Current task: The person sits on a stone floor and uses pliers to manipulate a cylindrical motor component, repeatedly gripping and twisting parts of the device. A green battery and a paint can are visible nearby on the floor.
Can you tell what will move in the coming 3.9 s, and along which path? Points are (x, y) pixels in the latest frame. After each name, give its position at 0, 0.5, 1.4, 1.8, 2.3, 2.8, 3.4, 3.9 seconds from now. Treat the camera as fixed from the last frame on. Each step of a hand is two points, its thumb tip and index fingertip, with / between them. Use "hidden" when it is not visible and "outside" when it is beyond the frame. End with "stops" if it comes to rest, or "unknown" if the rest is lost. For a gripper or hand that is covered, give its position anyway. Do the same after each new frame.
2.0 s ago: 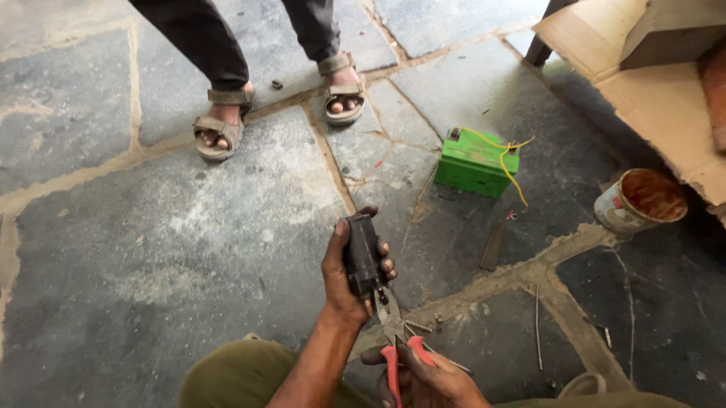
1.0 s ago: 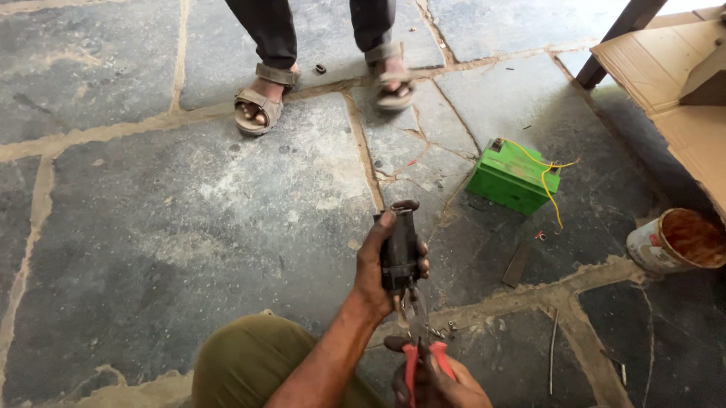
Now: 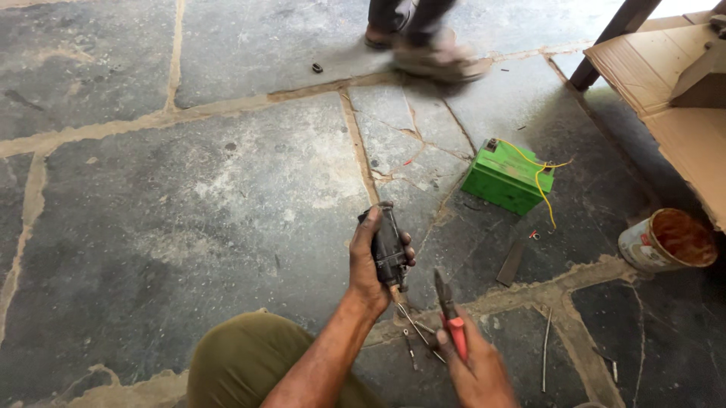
red-handled pliers: (451, 317) (432, 326) (430, 323) (436, 324) (434, 323) (437, 325) (430, 325) (439, 322)
left hand: (372, 212)/(389, 208) (389, 217)/(395, 212) (391, 217)/(397, 220) (392, 217)/(396, 216) (392, 216)/(396, 218) (389, 217)/(395, 220) stops
right hand: (441, 337)/(447, 312) (424, 343)/(420, 333) (424, 343)/(420, 324) (431, 342)/(436, 297) (433, 346)/(441, 297) (442, 342)/(443, 303) (429, 341)/(429, 314) (437, 343)/(444, 301)

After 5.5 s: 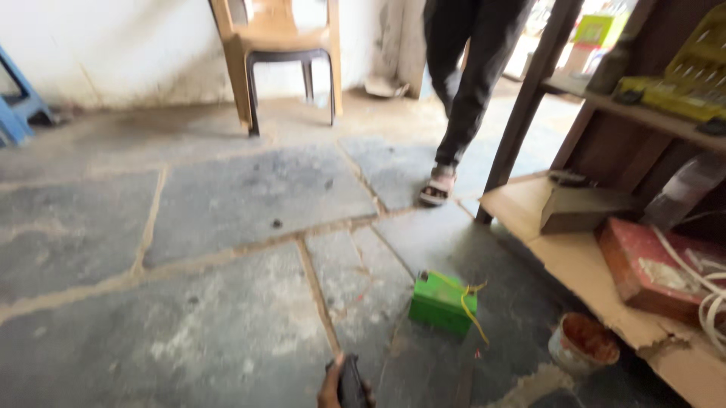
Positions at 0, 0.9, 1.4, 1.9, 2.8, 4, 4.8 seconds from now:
left hand: (341, 346)/(359, 356) (360, 363)/(370, 382) (340, 349)/(349, 355) (345, 346)/(353, 354) (350, 348)/(360, 356) (342, 348)/(358, 354) (344, 346)/(360, 347)

